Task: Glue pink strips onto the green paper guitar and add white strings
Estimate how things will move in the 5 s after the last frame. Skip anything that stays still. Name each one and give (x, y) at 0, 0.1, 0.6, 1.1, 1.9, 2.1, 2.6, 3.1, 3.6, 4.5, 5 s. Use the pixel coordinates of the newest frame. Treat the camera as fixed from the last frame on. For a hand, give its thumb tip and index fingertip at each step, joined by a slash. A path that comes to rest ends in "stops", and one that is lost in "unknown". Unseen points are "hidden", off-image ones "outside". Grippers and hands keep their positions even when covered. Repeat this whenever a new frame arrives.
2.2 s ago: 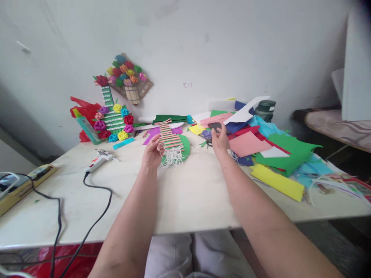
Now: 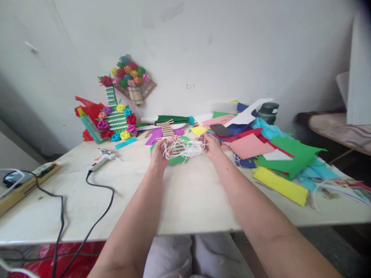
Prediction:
tangled bundle of white string: (183, 148) (180, 149) (171, 149) (165, 154) (165, 156) (165, 156) (164, 154) (167, 157) (167, 157) (163, 156) (164, 158)
right hand: (204, 132)/(203, 136) (208, 132)/(206, 135) (228, 133)/(227, 132) (226, 134)/(224, 132) (193, 156)/(192, 157) (193, 152)/(193, 154) (228, 126)/(228, 128) (221, 131)/(219, 133) (196, 149)/(195, 149) (229, 129)/(227, 129) (209, 142)/(212, 141)

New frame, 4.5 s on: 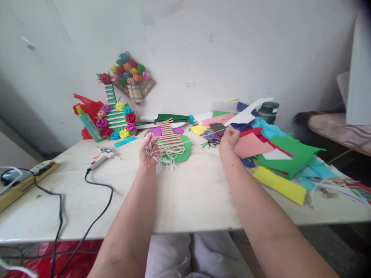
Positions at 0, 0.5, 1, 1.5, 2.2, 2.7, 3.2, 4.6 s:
tangled bundle of white string: (162, 154) (163, 157) (166, 157) (171, 154) (182, 156) (185, 154) hidden (182, 144)
single white string: hidden hidden hidden hidden hidden (200, 152) (208, 150) hidden
left hand: (150, 137)/(153, 136) (160, 138)/(159, 136) (168, 139)/(167, 136) (164, 139)/(164, 137) (188, 152)/(186, 156) (185, 158)/(185, 156) unknown
right hand: (228, 128)/(227, 128) (209, 141)/(211, 140) (171, 157)/(171, 156) (225, 127)/(221, 126) unknown

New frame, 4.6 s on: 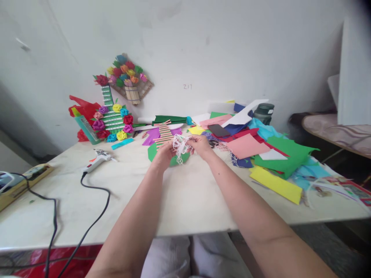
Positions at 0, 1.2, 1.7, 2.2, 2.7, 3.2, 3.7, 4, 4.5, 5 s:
tangled bundle of white string: (180, 146) (188, 145) (254, 136) (238, 144) stops
single white string: hidden hidden (216, 152) (216, 152) (201, 150) (201, 147) (190, 150) (189, 148) (185, 150) (184, 156)
left hand: (173, 142)/(177, 142) (182, 147)/(182, 144) (184, 149)/(186, 147) (183, 146)/(184, 151) (183, 145)/(183, 151) (186, 148)/(185, 150) (187, 150)/(187, 154) (182, 147)/(183, 152) (170, 140)/(171, 147) (146, 139)/(150, 141)
right hand: (185, 142)/(184, 142) (185, 143)/(188, 141) (242, 133)/(254, 128) (242, 130)/(251, 123) (207, 151)/(207, 151) (206, 136)/(207, 136) (193, 139)/(192, 138) (198, 137)/(196, 134) (198, 138)/(197, 136) (218, 129)/(216, 124)

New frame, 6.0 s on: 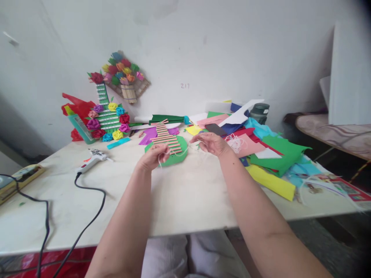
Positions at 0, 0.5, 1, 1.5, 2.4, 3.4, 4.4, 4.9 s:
single white string: (181, 154) (182, 163) (192, 155) (186, 161) (184, 163) (183, 155) (184, 162) (180, 165)
left hand: (168, 145)/(167, 153) (186, 154)/(184, 159) (187, 153)/(186, 165) (184, 150)/(187, 147) (179, 145)/(176, 142) (170, 147)/(170, 154) (179, 152)/(180, 152) (177, 151)/(174, 155)
right hand: (202, 137)/(195, 139) (196, 144)/(187, 144) (220, 128)/(219, 120) (197, 144)/(191, 141) (183, 169)/(183, 169) (215, 126)/(211, 124) (200, 136)/(198, 135) (192, 145)/(191, 144)

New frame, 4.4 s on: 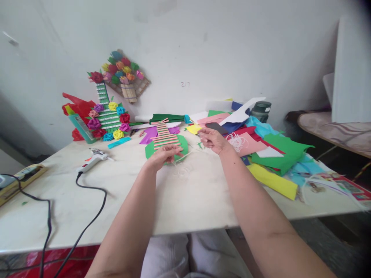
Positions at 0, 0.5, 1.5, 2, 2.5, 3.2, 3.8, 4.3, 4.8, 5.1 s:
left hand: (180, 151)/(181, 151) (177, 151)/(175, 154) (180, 153)/(177, 154) (169, 143)/(168, 147) (152, 141)/(150, 142) (156, 145)/(154, 142) (150, 147)/(144, 145) (153, 149)/(147, 145) (157, 144)/(154, 145) (167, 149)/(162, 147)
right hand: (200, 135)/(199, 134) (192, 144)/(191, 143) (186, 155)/(181, 152) (190, 142)/(187, 138) (191, 144)/(188, 140) (186, 152)/(189, 153) (182, 151)/(187, 152) (183, 151)/(187, 152) (181, 150)/(183, 151) (185, 144)/(188, 145)

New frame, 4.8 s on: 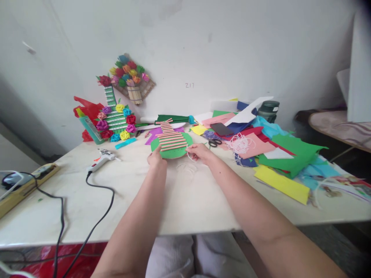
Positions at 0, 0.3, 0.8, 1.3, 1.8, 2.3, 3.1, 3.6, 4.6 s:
green paper guitar with pink strips: (172, 140) (172, 138) (171, 131) (156, 135) (172, 136) stops
left hand: (163, 145)/(159, 145) (172, 149)/(167, 147) (171, 145)/(166, 143) (159, 145)/(155, 145) (169, 146)/(165, 144) (172, 148)/(170, 143) (175, 149)/(177, 146) unknown
right hand: (186, 150)/(188, 151) (190, 145)/(192, 146) (200, 141)/(200, 143) (194, 146)/(194, 149) (198, 140)/(198, 144) (189, 147)/(190, 150) (184, 158)/(186, 160) (180, 155)/(182, 159) (204, 147)/(202, 148)

